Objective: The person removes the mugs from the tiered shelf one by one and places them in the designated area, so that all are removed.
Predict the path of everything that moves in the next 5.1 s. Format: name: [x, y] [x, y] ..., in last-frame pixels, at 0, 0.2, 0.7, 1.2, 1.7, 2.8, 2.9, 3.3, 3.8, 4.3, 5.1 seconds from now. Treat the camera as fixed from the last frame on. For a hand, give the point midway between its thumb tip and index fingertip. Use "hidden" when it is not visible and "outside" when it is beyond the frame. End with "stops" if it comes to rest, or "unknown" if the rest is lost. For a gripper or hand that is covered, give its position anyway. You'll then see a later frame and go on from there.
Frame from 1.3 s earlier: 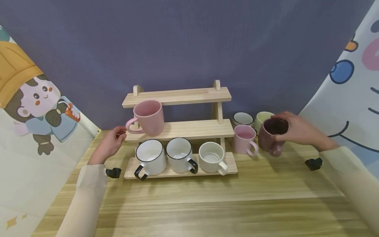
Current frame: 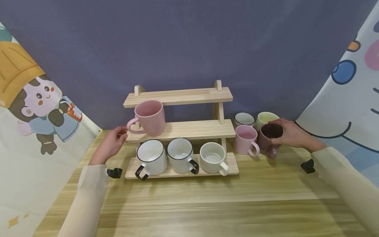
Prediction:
large pink mug: [150, 118] [150, 118] [150, 118] [150, 118] [150, 118] [150, 118] [150, 118] [150, 118] [151, 118] [151, 118] [170, 112]
right hand: [272, 133] [272, 133] [269, 127] [256, 122] [234, 117] [179, 112] [176, 111] [164, 109] [151, 107] [149, 109] [167, 102]

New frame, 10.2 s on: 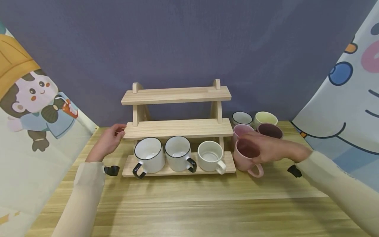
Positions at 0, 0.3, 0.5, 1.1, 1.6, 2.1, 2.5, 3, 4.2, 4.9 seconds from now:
short cream mug: [210, 156] [210, 156] [210, 156] [210, 156] [210, 156] [236, 144] [273, 143] [284, 161] [276, 169] [269, 166]
right hand: [245, 153] [241, 145] [237, 145] [212, 153] [209, 155] [234, 141] [271, 140] [284, 158] [274, 168] [269, 154]

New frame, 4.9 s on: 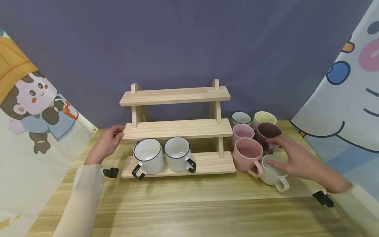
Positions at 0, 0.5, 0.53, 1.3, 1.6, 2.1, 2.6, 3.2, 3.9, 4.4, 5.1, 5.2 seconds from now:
white mug with black rim and handle: [178, 154] [178, 154] [178, 154] [178, 154] [177, 154] [178, 155] [196, 142] [260, 118] [299, 116] [294, 123] [287, 131] [287, 131]
right hand: [268, 153] [239, 149] [236, 148] [182, 148] [174, 149] [175, 150] [193, 134] [262, 106] [307, 106] [301, 115] [293, 124] [293, 125]

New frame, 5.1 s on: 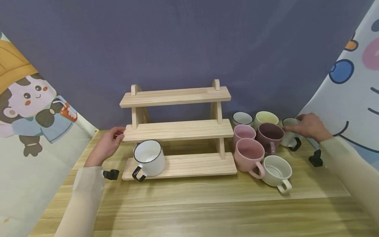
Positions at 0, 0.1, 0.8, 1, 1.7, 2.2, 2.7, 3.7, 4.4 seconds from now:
right hand: [295, 125] [295, 125] [296, 126] [295, 120] [261, 109] [227, 118] [196, 129] [149, 153] [144, 155]

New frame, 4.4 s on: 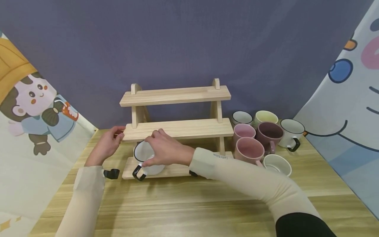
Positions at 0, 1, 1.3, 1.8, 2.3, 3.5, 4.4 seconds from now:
white mug with black rim and handle: [149, 157] [156, 153] [171, 143] [208, 131] [247, 125] [313, 153] [299, 158]
right hand: [144, 154] [152, 150] [168, 139] [206, 125] [247, 117] [316, 147] [301, 157]

